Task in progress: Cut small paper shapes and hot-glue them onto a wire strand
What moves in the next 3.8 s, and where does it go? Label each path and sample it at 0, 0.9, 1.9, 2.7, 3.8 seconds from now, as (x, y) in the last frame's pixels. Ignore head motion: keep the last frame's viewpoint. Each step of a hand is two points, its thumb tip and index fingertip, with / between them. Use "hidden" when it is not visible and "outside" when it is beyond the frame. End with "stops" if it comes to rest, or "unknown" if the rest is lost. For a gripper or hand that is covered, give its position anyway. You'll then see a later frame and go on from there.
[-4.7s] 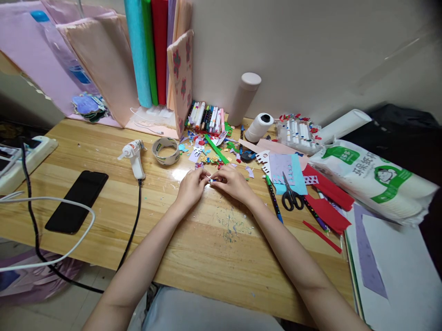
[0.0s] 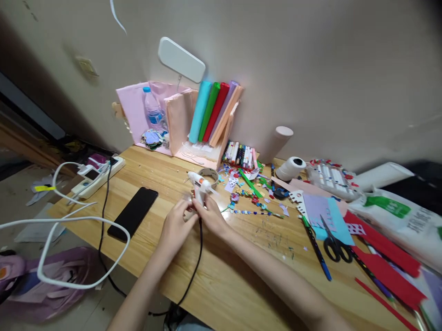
white hot glue gun: (201, 186) (371, 259) (340, 251) (327, 252) (302, 251)
left hand: (196, 212)/(198, 208) (303, 242)/(298, 239) (300, 245)/(296, 248) (290, 242)/(286, 245) (269, 220)/(263, 222)
right hand: (194, 200)/(192, 195) (350, 264)/(337, 265) (309, 248)/(311, 242) (306, 248)/(299, 246) (295, 262)/(288, 267)

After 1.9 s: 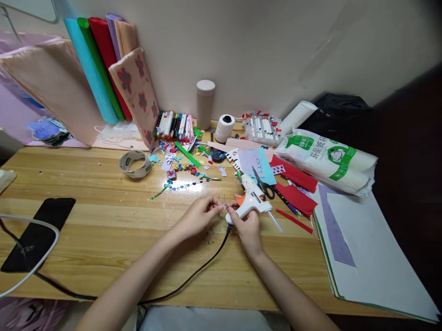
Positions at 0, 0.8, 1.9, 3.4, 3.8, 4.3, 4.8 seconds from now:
white hot glue gun: (250, 200) (242, 204) (223, 211) (95, 178) stops
tiny purple paper shape: hidden hidden (195, 193) (83, 214) (93, 209) (150, 203) (183, 214)
left hand: (222, 206)/(222, 209) (214, 207)/(213, 209) (194, 193)/(193, 195) (77, 219)/(86, 216) (87, 210)/(100, 209) (148, 204)/(152, 208) (182, 215)/(183, 222)
right hand: (228, 207)/(234, 199) (226, 208)/(225, 205) (217, 223)/(216, 229) (91, 187)/(96, 184) (106, 193)/(106, 183) (165, 193)/(157, 195) (186, 210)/(183, 211)

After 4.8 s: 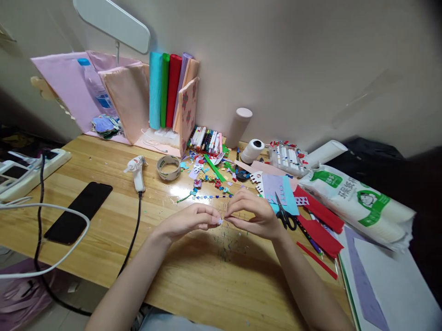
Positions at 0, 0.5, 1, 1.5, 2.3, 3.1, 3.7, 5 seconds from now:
left hand: (220, 222)/(219, 229) (221, 229)/(219, 235) (223, 231)/(221, 238) (206, 203)/(205, 197) (210, 198)/(210, 197) stops
right hand: (228, 218)/(224, 219) (226, 224)/(224, 228) (227, 223)/(228, 226) (225, 199)/(226, 206) (218, 200)/(216, 201) (218, 199)/(217, 201) (216, 198)/(215, 197) unknown

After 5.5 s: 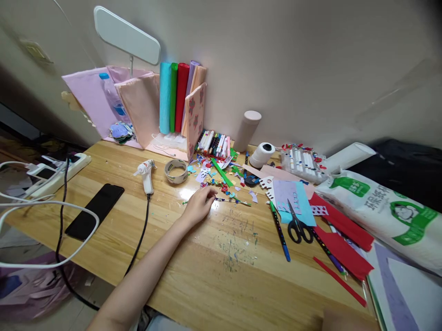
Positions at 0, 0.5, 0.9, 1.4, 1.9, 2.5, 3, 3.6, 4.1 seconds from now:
left hand: (213, 198)/(218, 196) (214, 198)/(219, 194) (214, 196)/(219, 195) (213, 195)/(218, 196) (196, 201)/(199, 198) (193, 199)/(195, 195) (193, 196)/(191, 192) (267, 215)/(269, 211) (284, 198)/(284, 179)

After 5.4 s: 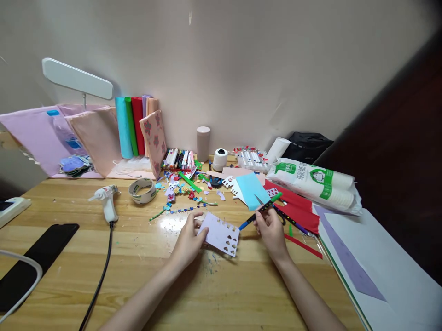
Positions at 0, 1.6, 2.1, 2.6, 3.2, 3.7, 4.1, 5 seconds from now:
black and blue pen: (260, 211) (223, 219) (214, 209) (216, 208) (265, 210) (248, 229) stops
green pen cap: (276, 198) (216, 242) (207, 234) (206, 231) (214, 244) (222, 255) stops
left hand: (208, 227)/(203, 215) (222, 240)/(223, 248) (212, 231)/(215, 241) (212, 231)/(214, 241) (223, 270)/(206, 284) (222, 254)/(220, 255) (224, 258)/(222, 261) (224, 255)/(224, 255)
right hand: (255, 212)/(257, 212) (223, 238)/(217, 212) unknown

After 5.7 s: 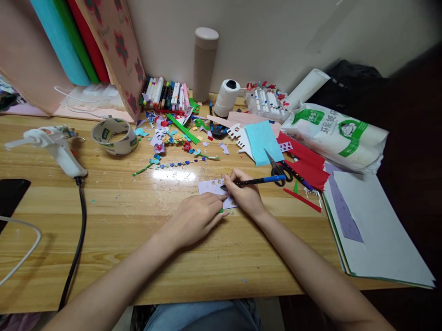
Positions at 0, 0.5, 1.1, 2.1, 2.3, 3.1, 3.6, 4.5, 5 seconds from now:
right hand: (225, 177)/(234, 188) (225, 178)/(235, 189) (227, 173)/(232, 181) (233, 175)/(241, 186) stops

